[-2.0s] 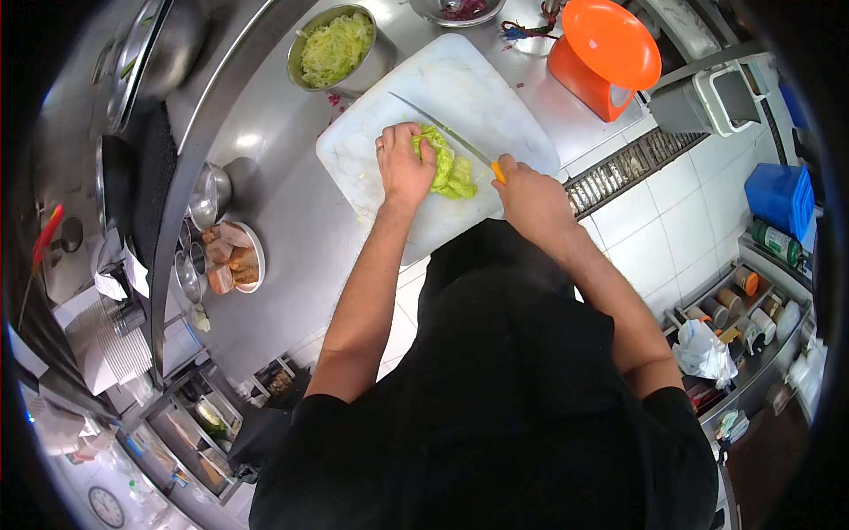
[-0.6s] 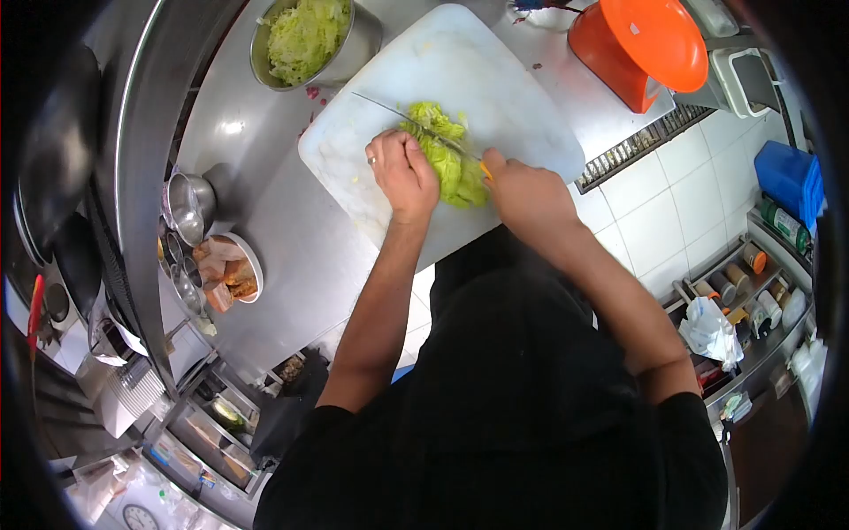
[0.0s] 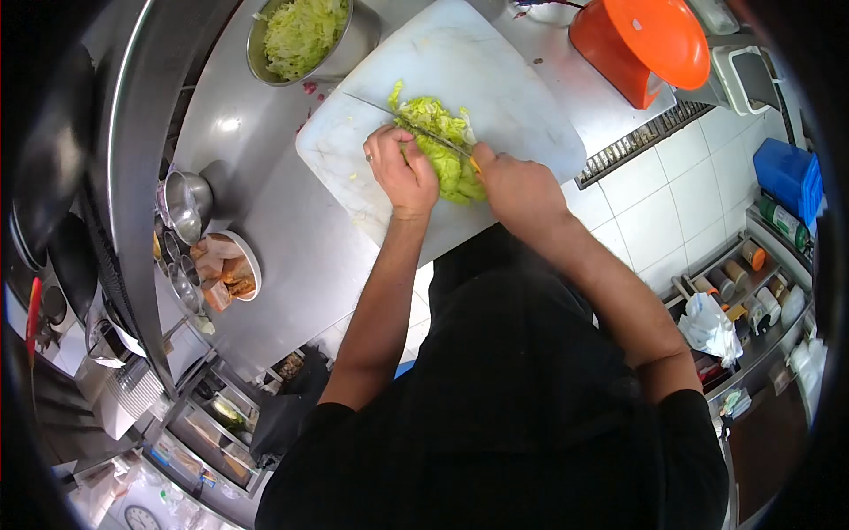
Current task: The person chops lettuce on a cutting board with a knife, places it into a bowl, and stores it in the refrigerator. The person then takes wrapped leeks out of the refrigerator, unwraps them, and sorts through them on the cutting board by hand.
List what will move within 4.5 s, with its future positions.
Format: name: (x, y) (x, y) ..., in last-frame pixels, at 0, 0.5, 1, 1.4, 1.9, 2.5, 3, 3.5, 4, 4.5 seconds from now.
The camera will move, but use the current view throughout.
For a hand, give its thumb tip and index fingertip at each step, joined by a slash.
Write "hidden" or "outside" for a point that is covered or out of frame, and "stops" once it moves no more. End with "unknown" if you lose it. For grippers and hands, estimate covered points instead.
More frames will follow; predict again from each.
chef's knife with yellow-orange handle: (438, 138) (452, 156) (472, 179) (434, 143) (436, 151) (452, 168) (446, 167) (445, 165) (460, 178) (426, 151)
left hand: (411, 145)/(409, 138) (412, 143)/(408, 137) (410, 147)/(406, 141) (406, 148)/(404, 141) (409, 150)/(406, 146) (406, 148)/(402, 145) (397, 155)/(392, 151) (401, 152)/(398, 147) (400, 156)/(394, 150) (399, 155)/(392, 149)
right hand: (497, 181)/(494, 168) (501, 199)/(506, 192) (538, 232)/(533, 222) (498, 181)/(493, 169) (498, 192)/(493, 180) (514, 217)/(512, 208) (507, 207)/(506, 194) (503, 210)/(502, 200) (534, 228)/(527, 215) (490, 175)/(481, 162)

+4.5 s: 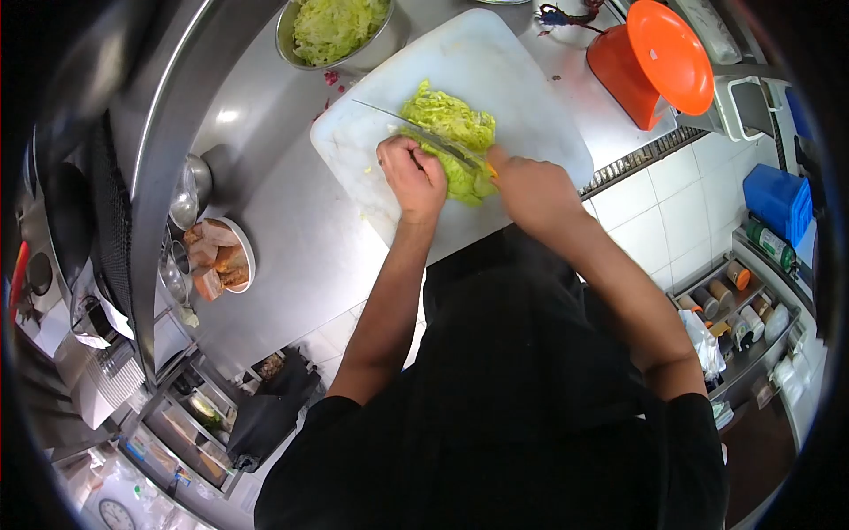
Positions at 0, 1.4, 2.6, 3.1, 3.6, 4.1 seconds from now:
chef's knife with yellow-orange handle: (451, 150) (438, 151) (443, 147) (455, 159) (468, 169) (442, 149)
right hand: (510, 178)/(502, 166) (499, 186)/(491, 172) (499, 178)/(493, 167) (518, 194)/(508, 181) (528, 209)/(533, 194) (500, 175)/(495, 165)

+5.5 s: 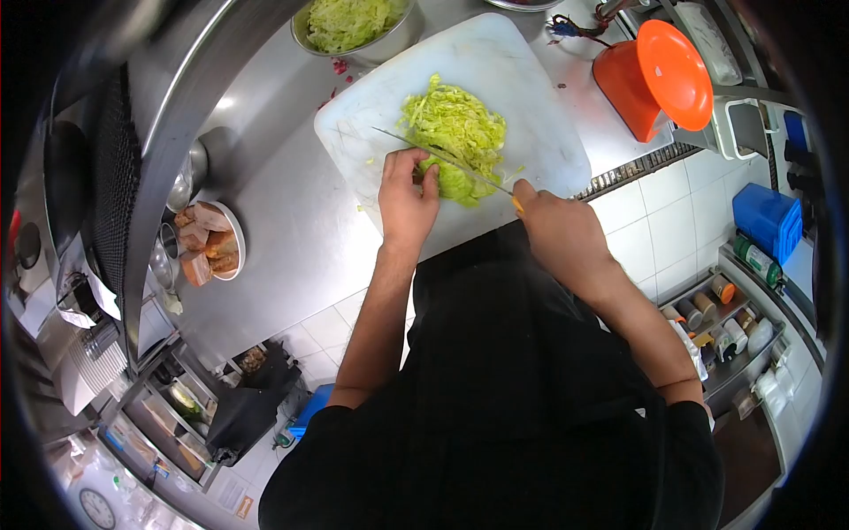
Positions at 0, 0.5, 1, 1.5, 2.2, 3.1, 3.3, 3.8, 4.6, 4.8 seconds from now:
chef's knife with yellow-orange handle: (472, 174) (441, 152) (450, 160) (463, 172) (461, 169) (482, 136) (473, 143) (477, 165) (467, 157) (453, 141)
bunch of green lettuce: (456, 140) (453, 140) (452, 140) (452, 140) (452, 142) (474, 135) (477, 130) stops
left hand: (434, 168)/(425, 157) (434, 170)/(424, 157) (433, 172)/(426, 159) (433, 174)/(424, 166) (434, 179)/(426, 168) (447, 179)/(442, 155) (447, 176)/(451, 154) stops
right hand: (525, 213)/(530, 203) (500, 175)/(491, 163) (506, 188)/(498, 172) (530, 207)/(521, 192) (517, 198)/(523, 185) (517, 187)/(531, 174) (511, 191)/(527, 176) (507, 216)/(526, 204) (498, 208)/(515, 196) (486, 190)/(502, 178)

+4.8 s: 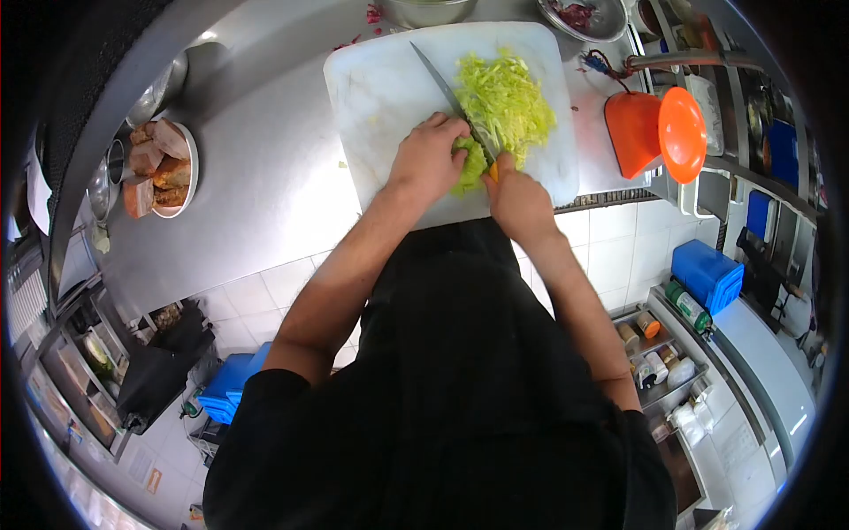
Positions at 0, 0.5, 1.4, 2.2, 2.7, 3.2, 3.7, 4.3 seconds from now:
chef's knife with yellow-orange handle: (470, 123) (479, 149) (483, 162) (469, 138) (467, 142) (468, 148) (474, 165) (465, 148)
left hand: (460, 153)/(461, 135) (459, 154)/(457, 142) (469, 165)/(460, 149) (463, 163)/(458, 148) (462, 164)/(456, 148) (461, 168)/(456, 154) stops
right hand: (487, 179)/(504, 172) (493, 208)/(513, 200) (497, 217)/(517, 210) (485, 187)/(503, 180) (477, 193)/(498, 183) (477, 201)/(499, 193) (484, 220)/(504, 213) (476, 197)/(494, 192)

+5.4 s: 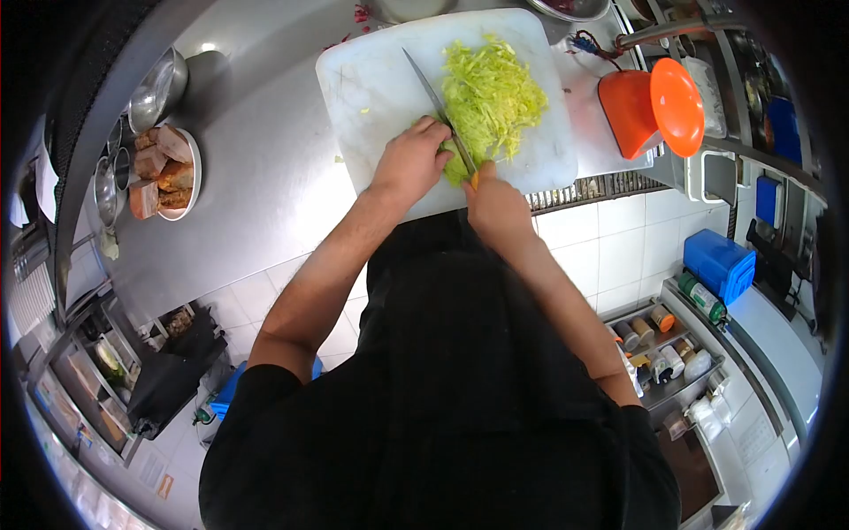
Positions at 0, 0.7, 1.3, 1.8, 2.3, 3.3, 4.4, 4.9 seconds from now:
chef's knife with yellow-orange handle: (455, 136) (450, 128) (473, 150) (465, 139) (457, 131) (458, 140) stops
left hand: (448, 154)/(444, 139) (432, 158)/(441, 139) (447, 154)/(448, 142) (444, 155)/(448, 139) (449, 149)/(446, 141) (444, 149)/(445, 142) (433, 140)/(432, 128) (436, 140)/(436, 130)
right hand: (467, 187)/(488, 178) (464, 179)/(484, 172) (498, 203)/(518, 195) (490, 186)/(509, 178) (481, 178)/(500, 169) (478, 189)/(498, 182) (481, 198)/(500, 191) (479, 190)/(500, 182)

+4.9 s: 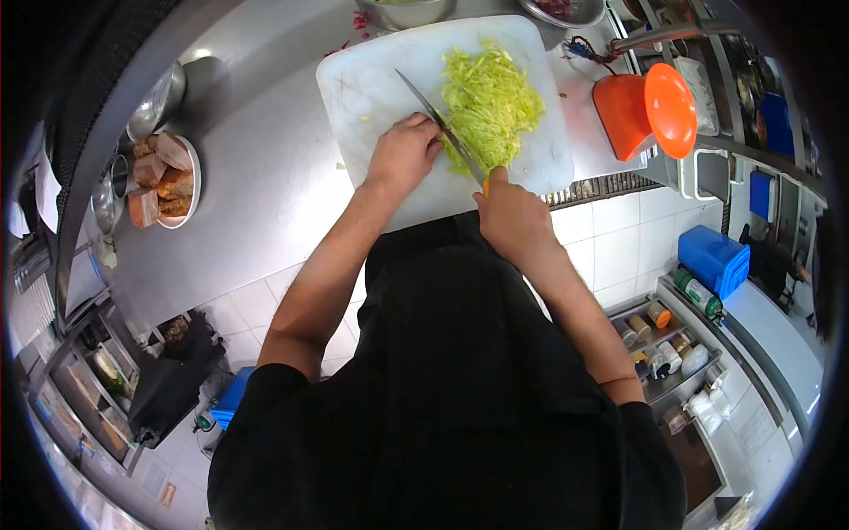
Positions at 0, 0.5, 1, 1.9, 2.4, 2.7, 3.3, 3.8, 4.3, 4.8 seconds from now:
chef's knife with yellow-orange handle: (460, 148) (452, 137) (445, 125) (564, 120) (513, 171) (513, 175) outside (501, 15) (541, 111) (519, 126)
bunch of green lettuce: (490, 105) (488, 102) (487, 101) (494, 108) (490, 109) (490, 106) outside outside outside outside
left hand: (436, 146)/(436, 136) (426, 143)/(426, 130) (427, 145)/(428, 135) (492, 152)/(453, 96) (509, 119)/(498, 91) (501, 106)/(493, 82) outside outside outside (454, 11)/outside
right hand: (480, 195)/(499, 187) (473, 186)/(495, 177) (468, 178)/(491, 168) (573, 178)/(589, 175) (517, 219)/(531, 213) (520, 227)/(534, 219) (472, 43)/(484, 32) (527, 81)/(525, 61) (567, 172)/(573, 163) (552, 188)/(557, 175)

